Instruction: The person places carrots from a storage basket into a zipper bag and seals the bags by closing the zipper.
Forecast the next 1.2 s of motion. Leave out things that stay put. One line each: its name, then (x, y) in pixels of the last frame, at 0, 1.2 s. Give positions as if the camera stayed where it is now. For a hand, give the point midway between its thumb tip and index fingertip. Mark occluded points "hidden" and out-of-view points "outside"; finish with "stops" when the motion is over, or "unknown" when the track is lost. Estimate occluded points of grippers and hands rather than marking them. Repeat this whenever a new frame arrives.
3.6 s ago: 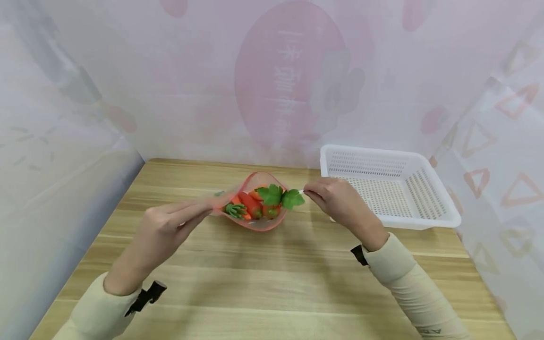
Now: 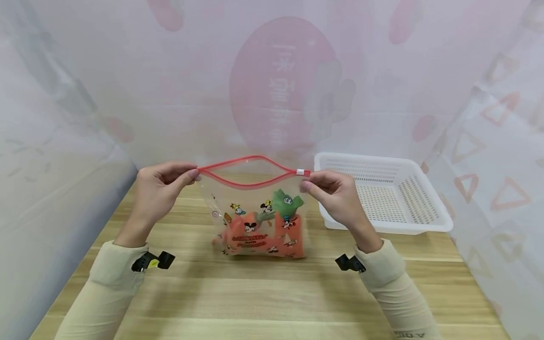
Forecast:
left hand: (191, 171) (287, 162)

